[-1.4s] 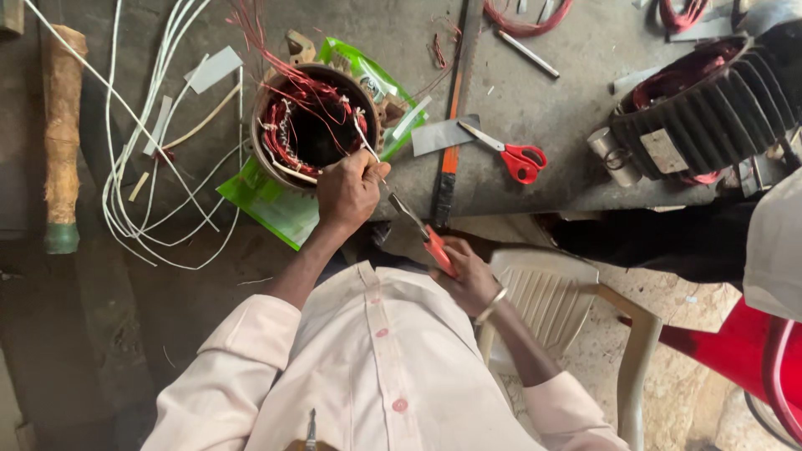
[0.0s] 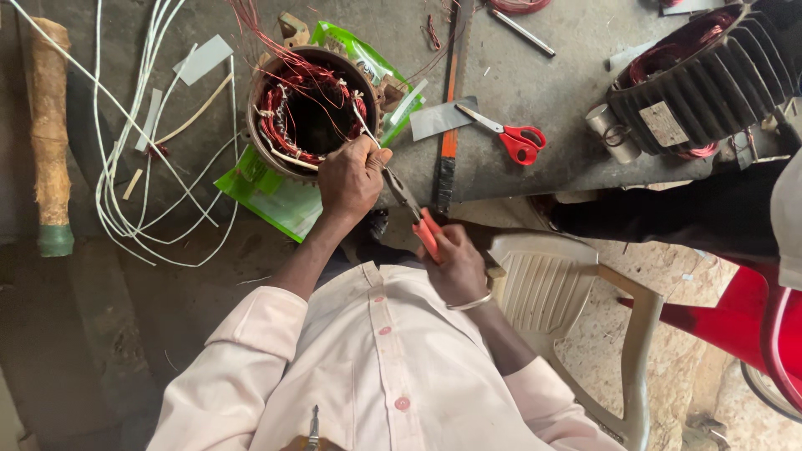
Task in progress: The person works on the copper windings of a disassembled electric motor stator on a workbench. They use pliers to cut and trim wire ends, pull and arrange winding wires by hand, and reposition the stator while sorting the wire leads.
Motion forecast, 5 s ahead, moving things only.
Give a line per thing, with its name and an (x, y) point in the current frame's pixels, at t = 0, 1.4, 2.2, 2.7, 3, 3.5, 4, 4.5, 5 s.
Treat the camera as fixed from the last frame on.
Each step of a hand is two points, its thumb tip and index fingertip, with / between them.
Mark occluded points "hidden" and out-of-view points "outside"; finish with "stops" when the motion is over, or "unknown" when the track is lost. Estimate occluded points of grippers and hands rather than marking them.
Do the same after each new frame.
red-handled pliers: (417, 215) (429, 237) (428, 253) (416, 234) (409, 246) (420, 235) (409, 236) (418, 231) (418, 227)
white-sleeved stator lead wire: (372, 138) (367, 152) (370, 152) (369, 159) (369, 156) (369, 153) (368, 155) (373, 160) (370, 148)
left hand: (391, 150)/(374, 156) (376, 167)/(372, 172) (378, 165)/(374, 170) (377, 167)/(367, 171) (376, 168)/(367, 170) (377, 164)/(366, 168) (373, 161)/(369, 170) (300, 140)/(306, 133) (374, 164)/(368, 162)
right hand: (419, 259)/(417, 235) (434, 277)/(439, 238) (435, 291)/(430, 280) (427, 276)/(432, 245) (427, 282)/(410, 271) (426, 274)/(430, 242) (416, 268)/(410, 265) (422, 266)/(422, 269) (427, 263)/(435, 262)

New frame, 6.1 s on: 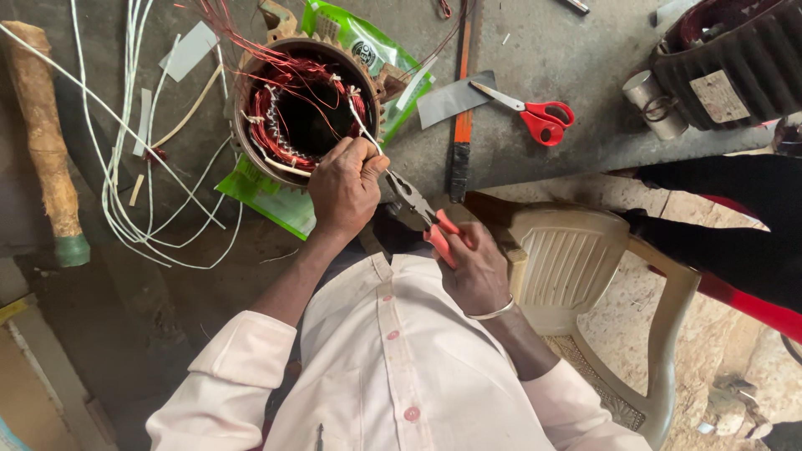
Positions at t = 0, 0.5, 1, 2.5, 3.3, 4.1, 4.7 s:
red-handled pliers: (429, 219) (435, 226) (431, 222) (375, 217) (440, 212) (536, 227) (428, 206)
right hand: (436, 256)/(435, 231) (442, 270)/(438, 241) (435, 254)/(435, 236) (357, 238)/(373, 212) (419, 215)/(415, 209) (498, 253)/(494, 236) (435, 235)/(437, 211)

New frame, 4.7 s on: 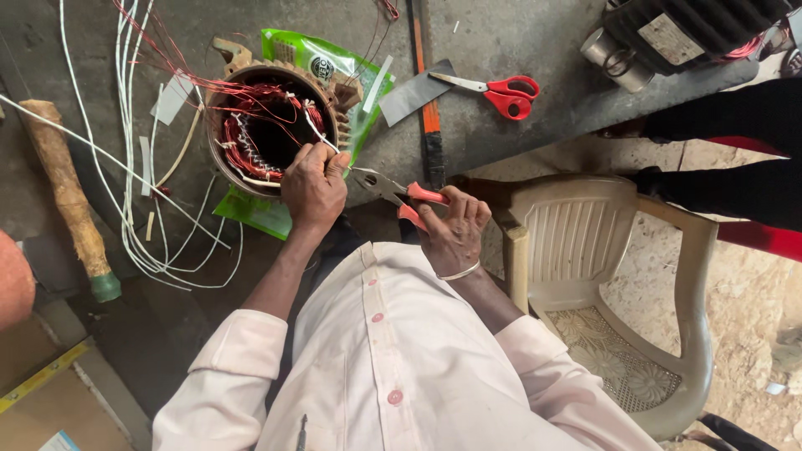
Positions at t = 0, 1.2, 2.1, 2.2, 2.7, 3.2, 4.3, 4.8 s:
red-handled pliers: (403, 197) (396, 200) (501, 1) stops
red-handled scissors: (493, 90) (493, 90) (492, 86) (492, 85) (496, 112) (417, 224) (276, 205) (229, 212)
left hand: (348, 151)/(334, 162) (349, 147)/(336, 157) (304, 212)/(301, 205) (293, 238)/(291, 232) (259, 257)/(261, 254) (238, 215)/(235, 222) (176, 222)/(173, 219) (151, 200)/(144, 200)
right hand: (420, 224)/(417, 201) (416, 229)/(417, 225) (514, 89)/(515, 73) (514, 100)/(512, 77) (490, 135)/(505, 114) (428, 243)/(419, 217) (294, 217)/(274, 192) (243, 225)/(247, 218)

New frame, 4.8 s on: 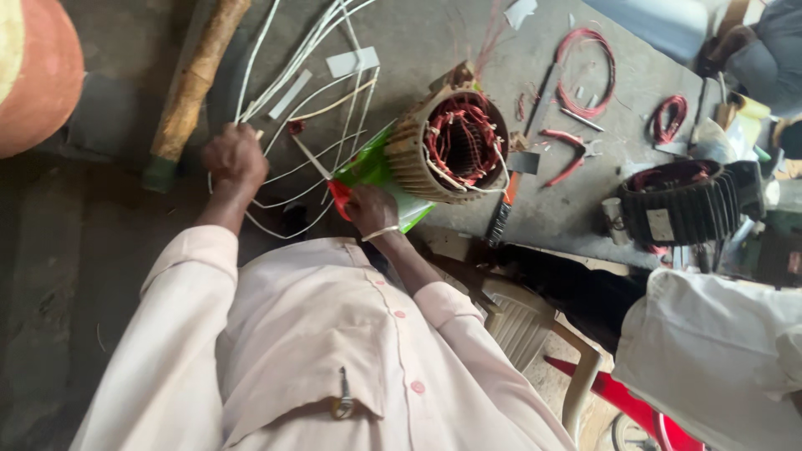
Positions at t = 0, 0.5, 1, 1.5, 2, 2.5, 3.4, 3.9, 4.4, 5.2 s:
red-handled scissors: (330, 180) (301, 160) (308, 163) stops
short cream insulation sleeve: (257, 135) (260, 186) (429, 216) (480, 224) (479, 208) (479, 211) (482, 210) (479, 209) (470, 204) (474, 197)
left hand: (258, 129)/(247, 124) (264, 184)/(261, 188) (420, 223)/(419, 215) (476, 220)/(483, 203) (478, 208)/(482, 193) (482, 199)/(479, 190) stops
right hand: (339, 198)/(346, 195) (291, 191)/(285, 172) (437, 221)/(431, 217) (474, 230)/(480, 219) (485, 214)/(485, 210) (486, 217)/(485, 215) (488, 215)/(485, 215) (487, 216)/(484, 216) (471, 210)/(467, 206) (477, 201)/(477, 200)

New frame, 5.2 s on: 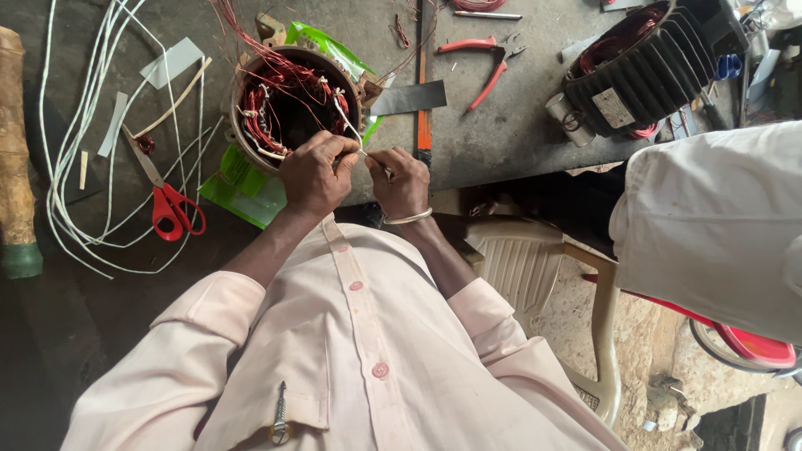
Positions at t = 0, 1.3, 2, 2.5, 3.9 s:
white-sleeved stator lead wire: (358, 140) (358, 130) (348, 119) (344, 123) (341, 129)
left hand: (357, 155)/(355, 148) (353, 152)/(357, 144) (356, 158)/(359, 124) (359, 150)/(357, 136) (380, 166)/(368, 131)
right hand: (370, 159)/(373, 158) (366, 147)/(366, 154) (361, 152)/(361, 130) (399, 154)/(398, 137) (419, 149)/(413, 122)

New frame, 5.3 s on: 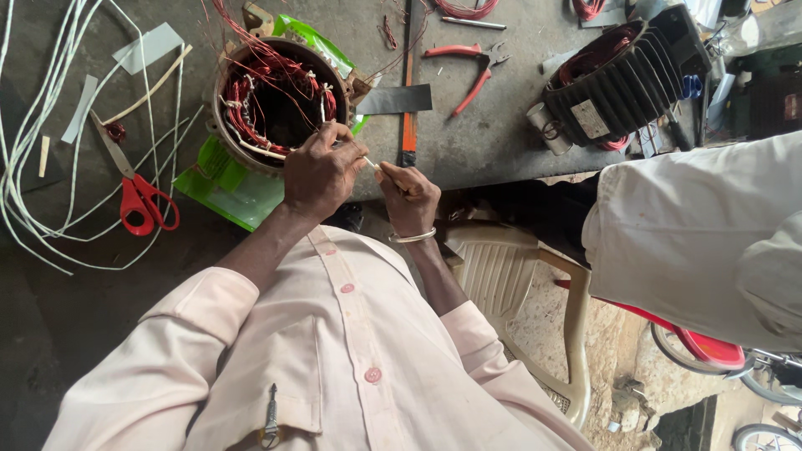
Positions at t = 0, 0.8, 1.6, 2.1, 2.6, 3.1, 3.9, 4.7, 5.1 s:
short cream insulation sleeve: (372, 164) (373, 163) (373, 164) (351, 148) (350, 147) (347, 145) stops
white-sleeved stator lead wire: (328, 130) (326, 123) (325, 122) (332, 130) (327, 117) (329, 116) (334, 117) (333, 113) (332, 124)
left hand: (365, 165)/(363, 151) (367, 162)/(362, 153) (363, 161)/(362, 152) (340, 152)/(342, 136) (339, 145)/(342, 140) (340, 143)/(340, 140) (338, 143)/(343, 138) (338, 143)/(343, 139) (339, 141)/(332, 121)
right hand: (378, 175)/(383, 164) (377, 172)/(383, 161) (378, 169)/(378, 167) (356, 154)/(355, 152) (356, 153)/(357, 146) (354, 143)/(357, 144) (356, 148)/(359, 146) (355, 141)/(358, 139) (361, 136)/(359, 148)

